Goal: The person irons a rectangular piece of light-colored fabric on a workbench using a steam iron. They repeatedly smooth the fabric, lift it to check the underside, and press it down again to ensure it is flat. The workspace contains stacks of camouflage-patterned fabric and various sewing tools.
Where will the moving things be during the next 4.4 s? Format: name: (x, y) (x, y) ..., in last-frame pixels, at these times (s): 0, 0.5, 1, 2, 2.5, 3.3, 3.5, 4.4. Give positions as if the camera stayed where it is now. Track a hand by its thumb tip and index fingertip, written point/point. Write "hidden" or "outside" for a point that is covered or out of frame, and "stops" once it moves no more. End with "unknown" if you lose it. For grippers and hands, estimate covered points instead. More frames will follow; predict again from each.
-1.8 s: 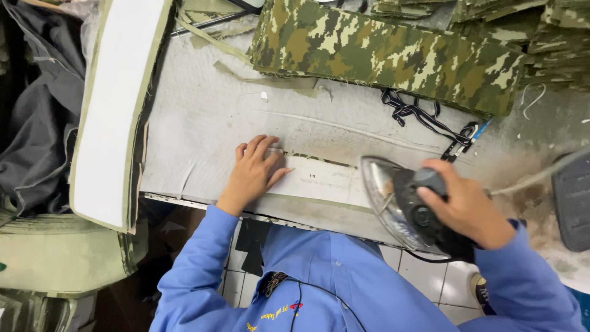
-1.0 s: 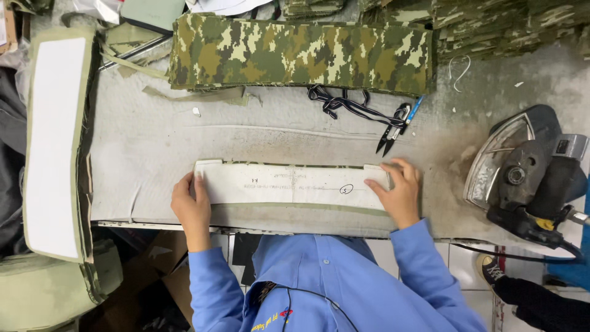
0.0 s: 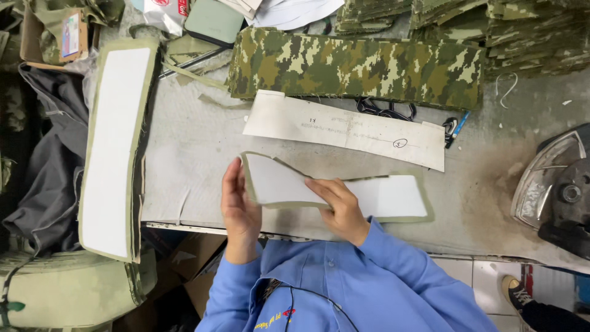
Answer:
white card pattern template: (346, 131) (346, 131) (346, 131) (346, 131) (346, 131) (346, 131) (346, 131) (344, 193)
camouflage fabric strip with white backing: (334, 194) (408, 134) (353, 76) (349, 70) stops
camouflage fabric strip with white backing: (115, 150) (115, 150) (115, 150) (109, 142) (79, 139) (339, 200) (339, 197) (335, 195)
left hand: (261, 196)/(247, 167) (292, 111)/(294, 103) (250, 37)/(233, 27) (98, 157)/(68, 160) (85, 169)/(80, 164) (277, 175)/(275, 172) (266, 158)/(248, 142) (246, 191)/(239, 189)
right hand: (320, 198)/(310, 182) (480, 130)/(527, 139) (444, 90)/(453, 84) (405, 163)/(405, 162) (397, 163)/(399, 163) (432, 188)/(435, 191) (432, 185)/(445, 183) (433, 209)/(432, 199)

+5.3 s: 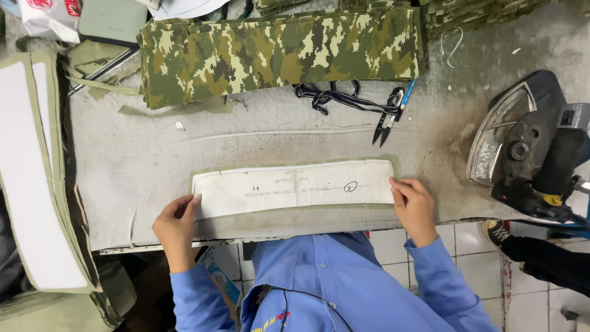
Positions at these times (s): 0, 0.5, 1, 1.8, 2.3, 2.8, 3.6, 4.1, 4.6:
steam iron: (524, 152) (524, 152) (524, 152) (524, 152) (524, 152) (524, 152) (524, 152) (524, 152) (480, 167)
white card pattern template: (293, 185) (281, 188) stops
black thread snips with cord: (388, 118) (367, 122) (236, 157) (202, 157) (244, 153) (367, 139) (365, 143) (365, 113) (365, 113)
left hand: (198, 200)/(192, 198) (193, 200)/(192, 199) (189, 195)/(188, 192) (189, 193)/(188, 192) (196, 194)/(186, 191) (325, 166)/(325, 154) (351, 158)/(350, 161) (351, 167)/(353, 162) (349, 168)/(351, 162)
right hand: (393, 187)/(389, 180) (381, 116)/(371, 116) (255, 147)/(256, 147) (212, 168)/(215, 145) (249, 164)/(252, 139) (361, 152)/(371, 128) (360, 155)/(364, 134) (422, 122)/(424, 86) (495, 148)/(518, 124)

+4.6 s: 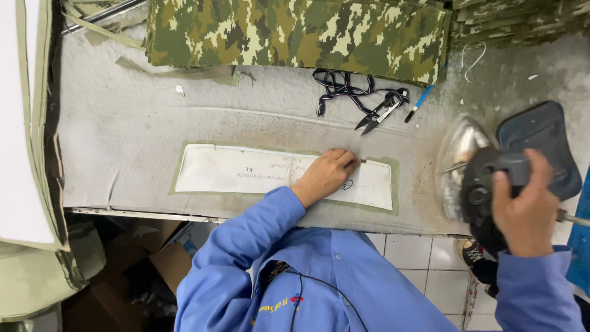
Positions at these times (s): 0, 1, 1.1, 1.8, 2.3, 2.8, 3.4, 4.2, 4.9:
steam iron: (484, 189) (319, 169) (303, 166) (255, 158) (286, 182) (506, 174) (504, 178) stops
white card pattern template: (286, 174) (286, 174) (286, 174) (286, 174) (286, 174) (286, 174) (284, 179) (248, 119) (248, 119)
camouflage fabric strip with white backing: (286, 176) (286, 176) (286, 176) (286, 176) (286, 176) (286, 176) (286, 176) (309, 148) (304, 28)
left hand: (352, 168)/(356, 163) (249, 164)/(256, 158) (237, 161)/(245, 157) (200, 157)/(195, 154) (214, 166)/(209, 151) (192, 170)/(187, 164) (173, 172)/(181, 177) (229, 167)/(232, 148) outside
right hand: (504, 173)/(531, 153) (303, 179)/(299, 145) (287, 176)/(282, 142) (235, 172)/(230, 139) (271, 198)/(267, 165) (551, 152)/(535, 184) (378, 179)/(396, 176) (280, 169)/(292, 151) (408, 55)/(417, 43)

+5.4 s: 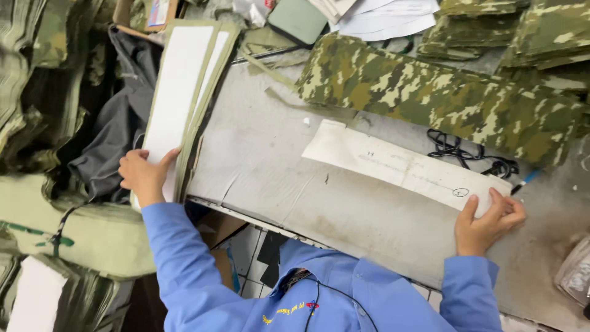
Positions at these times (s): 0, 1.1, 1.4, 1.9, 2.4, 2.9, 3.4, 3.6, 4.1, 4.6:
white card pattern template: (406, 169) (406, 169) (406, 169) (433, 176) (404, 217) (396, 217) (384, 212) stops
black thread snips with cord: (499, 170) (499, 170) (499, 170) (499, 170) (499, 170) (499, 170) (465, 170) (388, 171) (332, 155) (332, 156)
camouflage fabric strip with white backing: (175, 106) (390, 265) (387, 219) (384, 215) stops
left hand: (178, 149)/(147, 154) (363, 242)/(365, 228) (333, 180)/(329, 176) (322, 140)/(315, 133) (300, 182)/(295, 179) stops
right hand: (477, 198)/(492, 192) (467, 275)/(465, 264) (478, 227)/(480, 230) (501, 210)/(517, 200) (485, 250)/(489, 243) (489, 233)/(486, 227) (467, 175)/(460, 167) (399, 171)/(393, 169) (325, 165)/(340, 148) (324, 166)/(336, 149)

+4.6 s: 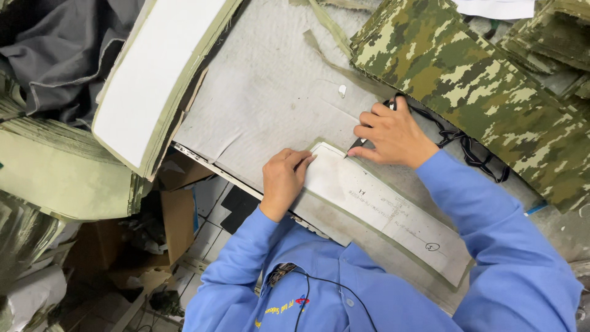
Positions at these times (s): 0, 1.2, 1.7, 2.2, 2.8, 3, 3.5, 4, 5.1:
steam iron: (581, 277) (581, 277) (581, 277) (565, 313) (462, 252) (452, 243) (409, 203) (384, 185) (552, 302)
black thread snips with cord: (360, 142) (478, 224) (493, 207) (506, 205) stops
left hand: (312, 157)/(310, 155) (453, 225)/(450, 228) (461, 235)/(455, 234) (449, 236)/(453, 232) (406, 209)/(412, 209) (389, 198)/(398, 198) (353, 168)/(367, 165) (342, 167)/(337, 160) (319, 167)/(317, 157)
right hand: (347, 151)/(366, 134) (468, 232)/(484, 218) (499, 229)/(511, 205) outside (487, 274)/(491, 246) (473, 263)/(477, 235) (422, 221)/(421, 188) (389, 204)/(384, 169) outside

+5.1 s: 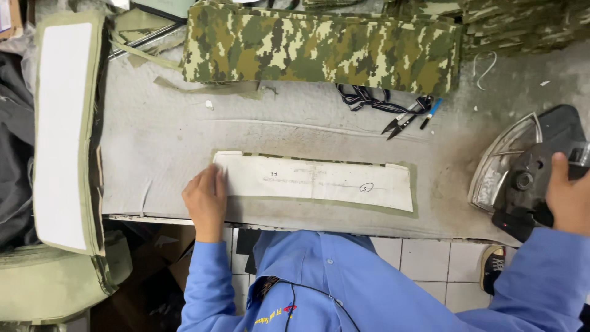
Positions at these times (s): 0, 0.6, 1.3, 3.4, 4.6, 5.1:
white card pattern template: (313, 180) (311, 164) (320, 115) stops
camouflage fabric strip with white backing: (313, 183) (313, 183) (316, 182) (320, 43) stops
camouflage fabric strip with white backing: (63, 134) (63, 134) (63, 134) (63, 134) (69, 119) (296, 242)
left hand: (218, 174)/(214, 167) (197, 170)/(199, 167) (212, 170)/(205, 175) (467, 251)/(465, 276) (69, 165)/(36, 179) (274, 236)/(277, 224)
right hand: (552, 156)/(581, 154) (406, 159)/(421, 157) (270, 214)/(268, 182) (432, 73)/(451, 63) (382, 143)/(385, 138) (326, 241)/(327, 189)

